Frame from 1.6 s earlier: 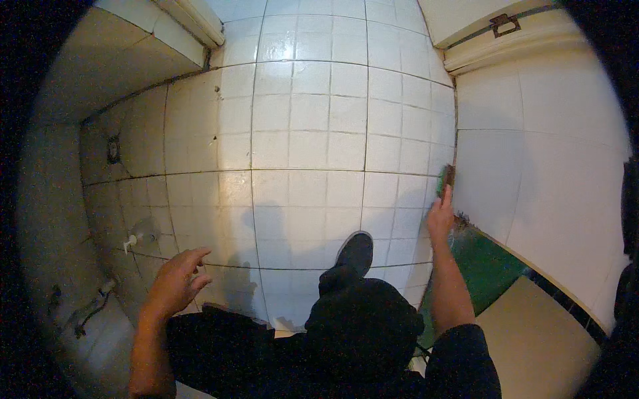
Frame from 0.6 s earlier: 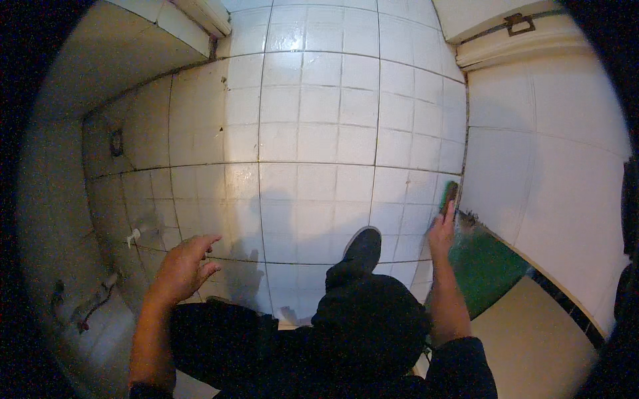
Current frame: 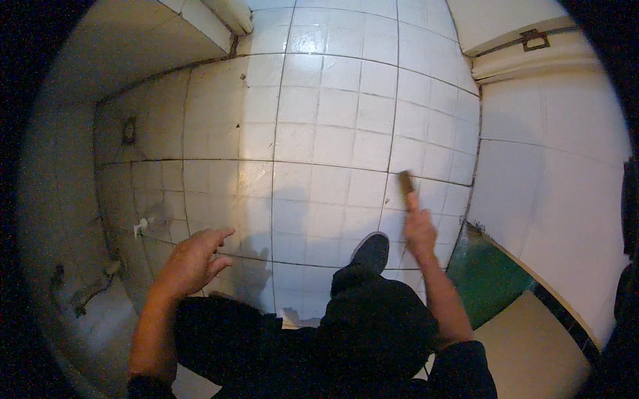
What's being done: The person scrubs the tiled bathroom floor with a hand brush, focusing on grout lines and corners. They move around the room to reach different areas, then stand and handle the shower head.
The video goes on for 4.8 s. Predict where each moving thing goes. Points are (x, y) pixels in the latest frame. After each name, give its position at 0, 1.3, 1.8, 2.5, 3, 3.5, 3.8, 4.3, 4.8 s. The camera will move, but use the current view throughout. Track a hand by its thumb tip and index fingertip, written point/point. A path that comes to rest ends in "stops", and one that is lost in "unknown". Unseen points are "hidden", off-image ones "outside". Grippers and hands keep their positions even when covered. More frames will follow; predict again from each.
wooden hand brush with green bristles: (408, 190) (402, 122) (398, 165) (338, 173) (370, 133) (348, 90) (278, 136) (242, 96) (246, 85)
left hand: (225, 267)/(225, 237) (226, 277)/(227, 246) (231, 276)/(233, 245) (224, 272)/(225, 242) (228, 276)/(228, 245) (226, 286)/(224, 255) (222, 298)/(216, 267) (231, 323)/(217, 289) (235, 340)/(217, 309)
right hand: (408, 217)/(413, 195) (408, 149)/(405, 125) (406, 189)/(402, 167) (369, 187)/(354, 166) (376, 164)/(366, 144) (354, 119)/(353, 94) (307, 138)/(290, 122) (265, 95)/(252, 83) (272, 98)/(255, 87)

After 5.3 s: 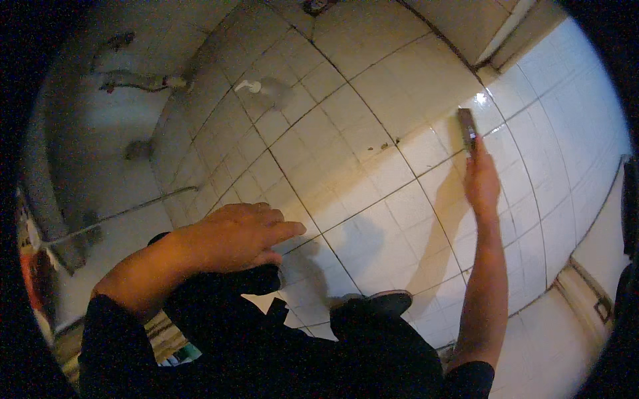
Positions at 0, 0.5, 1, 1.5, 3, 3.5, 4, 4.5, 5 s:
wooden hand brush with green bristles: (469, 132) (442, 149) (458, 170) (430, 160) (479, 195) (467, 172) (442, 175) (474, 166) (437, 203)
left hand: (275, 260)/(297, 229) (235, 271)/(264, 240) (208, 274)/(235, 244) (205, 276)/(234, 244) (233, 258)/(262, 231) stops
right hand: (465, 163)/(470, 139) (443, 184)/(450, 157) (442, 199)/(454, 174) (429, 189)/(437, 163) (473, 218)/(481, 201) (468, 193)/(472, 182) (459, 196)/(461, 178) (467, 195)/(473, 175) (451, 226)/(454, 207)

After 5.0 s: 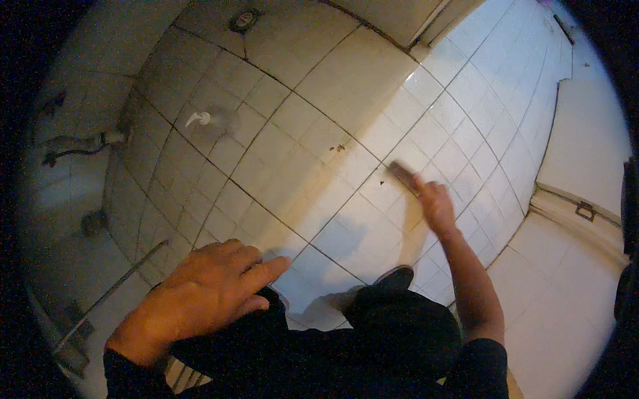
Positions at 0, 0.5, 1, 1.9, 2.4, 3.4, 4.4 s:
wooden hand brush with green bristles: (404, 177) (457, 213) (469, 201) (394, 199) (391, 167) (296, 181) (255, 169)
clear soap bottle with white pump: (216, 121) (216, 121) (216, 121) (216, 121) (216, 121) (218, 143) (215, 149)
left hand: (260, 307)/(281, 268) (273, 314)/(298, 275) (276, 318)/(301, 279) (293, 310)/(317, 264) (195, 171)/(185, 154) (215, 139)/(213, 139) (216, 140)/(213, 140)
right hand: (424, 192)/(422, 175) (457, 235)/(463, 216) (459, 225)/(471, 207) (414, 225)/(415, 200) (403, 192)/(401, 172) (304, 183)/(299, 177) (255, 164)/(253, 168)

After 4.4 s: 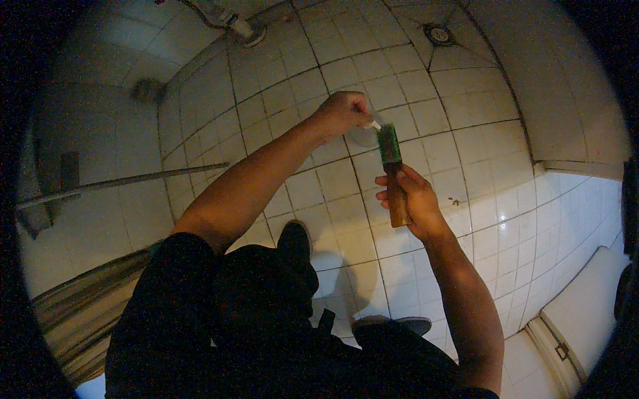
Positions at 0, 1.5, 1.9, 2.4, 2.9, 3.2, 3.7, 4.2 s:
wooden hand brush with green bristles: (393, 172) (494, 304) (492, 296) (487, 254) (492, 247) (493, 342) (507, 336) (472, 352)
clear soap bottle with white pump: (363, 129) (337, 107) stops
left hand: (369, 121)/(366, 120) (287, 105)/(288, 96) (419, 198)/(430, 185) (447, 296)/(464, 283) (440, 276)/(458, 264) (431, 260)/(448, 247) (446, 279)/(463, 266) (427, 306)/(447, 286)
right hand: (401, 169)/(388, 169) (477, 311)/(492, 300) (476, 309)/(488, 302) (475, 280)/(486, 266) (484, 280)/(495, 264) (480, 338)/(492, 337) (495, 337)/(502, 338) (456, 354)/(466, 355)

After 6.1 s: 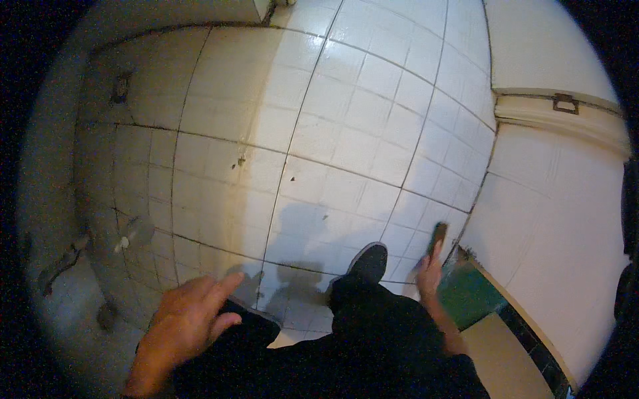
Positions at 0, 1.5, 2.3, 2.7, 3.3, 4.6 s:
wooden hand brush with green bristles: (436, 241) (420, 216) (431, 217) (440, 214) (432, 209) (414, 187)
left hand: (235, 321)/(236, 278) (240, 325)/(244, 286) (239, 328)/(245, 287) (243, 329)/(248, 287) (240, 330)/(246, 291) (237, 325)/(240, 284)
right hand: (427, 251)/(440, 234) (413, 235)/(425, 214) (425, 238)/(437, 220) (436, 234)/(448, 214) (423, 232)/(435, 212) (401, 208)/(417, 185)

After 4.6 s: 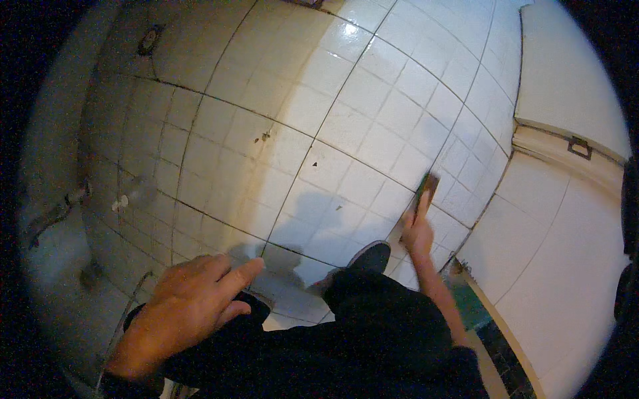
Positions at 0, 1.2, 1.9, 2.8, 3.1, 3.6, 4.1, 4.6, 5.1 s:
wooden hand brush with green bristles: (425, 194) (469, 120) (426, 116) (357, 47) (425, 167) (336, 139) (400, 176) (381, 165) (326, 137)
left hand: (245, 311)/(255, 268) (251, 318)/(263, 272) (257, 308)/(271, 263) (253, 307)/(260, 263) (257, 316)/(269, 271) (255, 312)/(267, 270) (243, 320)/(252, 280) (232, 321)/(236, 282) (242, 322)/(247, 282)
right hand: (409, 212)/(429, 192) (451, 135)/(467, 118) (422, 145)/(430, 117) (381, 72)/(361, 49) (431, 196)/(426, 170) (370, 159)/(348, 144) (413, 197)/(397, 179) (400, 187)/(381, 168) (361, 156)/(339, 141)

